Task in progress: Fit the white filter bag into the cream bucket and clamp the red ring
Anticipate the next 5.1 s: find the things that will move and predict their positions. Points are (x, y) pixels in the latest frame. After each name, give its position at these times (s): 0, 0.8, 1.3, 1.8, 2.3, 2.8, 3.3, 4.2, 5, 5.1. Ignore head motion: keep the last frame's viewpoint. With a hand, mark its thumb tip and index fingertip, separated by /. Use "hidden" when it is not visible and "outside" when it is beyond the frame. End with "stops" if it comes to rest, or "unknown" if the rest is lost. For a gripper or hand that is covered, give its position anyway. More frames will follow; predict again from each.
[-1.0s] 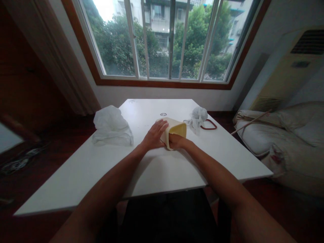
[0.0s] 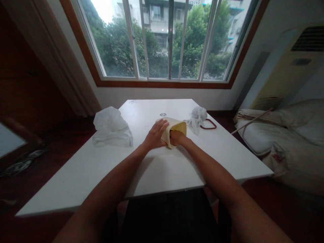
purple cloth: hidden (169, 136) (170, 135) (170, 134) (171, 133) (170, 134) (172, 131) (175, 125) (170, 123) (169, 124)
left hand: (168, 141)/(168, 124) (168, 139)/(164, 121) (170, 141)/(169, 124) (172, 144)/(172, 126) (170, 141)/(167, 123) (169, 140)/(166, 122) (168, 140)/(167, 121) (171, 140)/(168, 123) (168, 137)/(165, 119) (167, 136)/(163, 119)
right hand: (168, 140)/(167, 138) (168, 134)/(163, 128) unknown

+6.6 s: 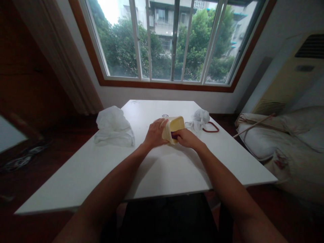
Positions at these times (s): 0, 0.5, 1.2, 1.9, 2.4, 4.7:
cream plastic bucket: (173, 129) (174, 132) (178, 132) (179, 130) (177, 128) (167, 124)
purple cloth: (174, 135) (178, 129) (178, 130) (177, 123) (176, 118) (181, 125)
left hand: (169, 140)/(167, 120) (170, 141)/(170, 123) (172, 142)/(172, 123) (172, 141)/(171, 121) (170, 140)/(166, 118) (166, 132)/(152, 116)

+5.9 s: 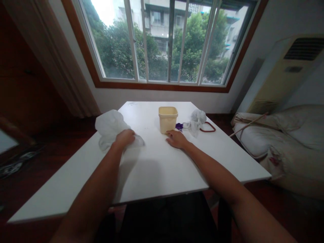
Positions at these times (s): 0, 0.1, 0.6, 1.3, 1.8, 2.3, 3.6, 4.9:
white mesh filter bag: (113, 130) (119, 132) (141, 134) (163, 132) (161, 131) (160, 131) (168, 131) (165, 128)
left hand: (139, 132)/(136, 136) (146, 134)/(145, 135) (162, 138)/(167, 135) (131, 122)/(134, 121) (128, 123)/(129, 122) (134, 121)/(133, 123) (145, 133)/(149, 131) (154, 123)/(154, 121)
right hand: (167, 140)/(166, 133) (165, 142)/(164, 134) (170, 136)/(171, 137) (189, 122)/(190, 124) (189, 128)/(186, 125) (187, 128)/(186, 126) (187, 121)/(186, 121) (181, 134)/(180, 124)

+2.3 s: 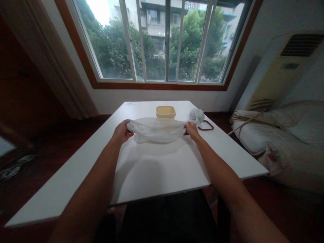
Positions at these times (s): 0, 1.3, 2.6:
white mesh filter bag: (157, 130) (165, 130) (162, 127)
left hand: (131, 121)/(130, 123) (143, 133)/(147, 131) (151, 123)/(151, 120)
right hand: (184, 127)/(184, 125) (184, 120)/(184, 119) (179, 133)/(178, 123)

